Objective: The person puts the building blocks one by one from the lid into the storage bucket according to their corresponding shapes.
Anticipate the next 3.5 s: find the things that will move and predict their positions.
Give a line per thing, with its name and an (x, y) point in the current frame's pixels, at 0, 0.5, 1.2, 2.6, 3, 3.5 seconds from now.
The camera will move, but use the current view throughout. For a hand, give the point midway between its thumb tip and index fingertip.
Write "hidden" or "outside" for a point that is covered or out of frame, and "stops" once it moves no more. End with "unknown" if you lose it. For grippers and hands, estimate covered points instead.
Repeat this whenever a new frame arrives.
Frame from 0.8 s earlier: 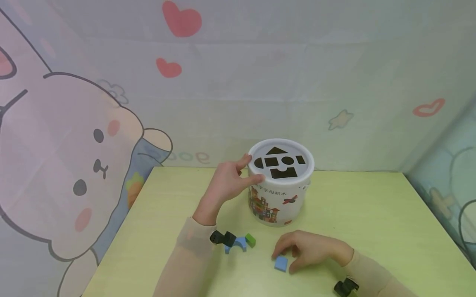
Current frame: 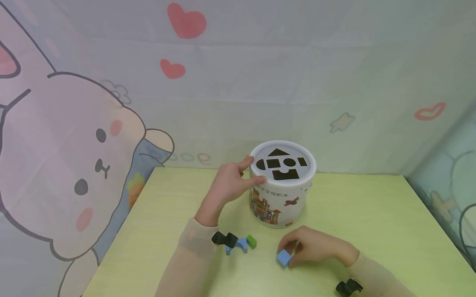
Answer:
blue square block: (284, 258) (296, 236) (319, 189) (307, 156) stops
right hand: (279, 252) (290, 230) (312, 187) (300, 155) (298, 156) (296, 156)

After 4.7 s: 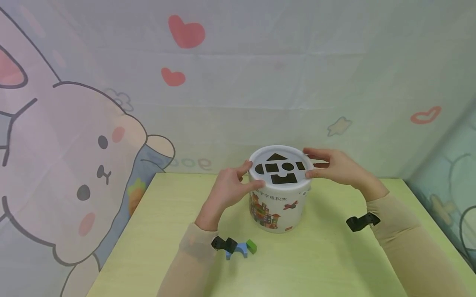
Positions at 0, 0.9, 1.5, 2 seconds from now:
left hand: (255, 170) (247, 171) (211, 230) (204, 248)

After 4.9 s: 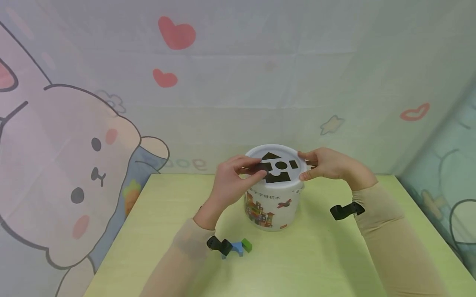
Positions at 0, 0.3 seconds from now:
dark brown cylinder block: (263, 167) (275, 160)
left hand: (260, 168) (272, 159)

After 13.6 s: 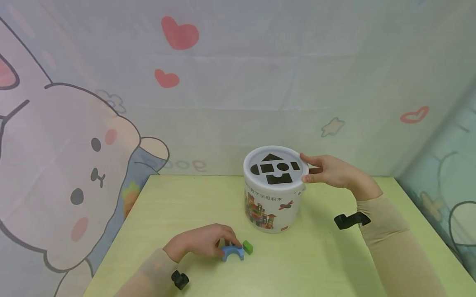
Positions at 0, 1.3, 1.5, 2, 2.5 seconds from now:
blue arch block: (234, 250) (224, 253) (223, 255) stops
left hand: (233, 245) (227, 243) (225, 243) (223, 248) (222, 250)

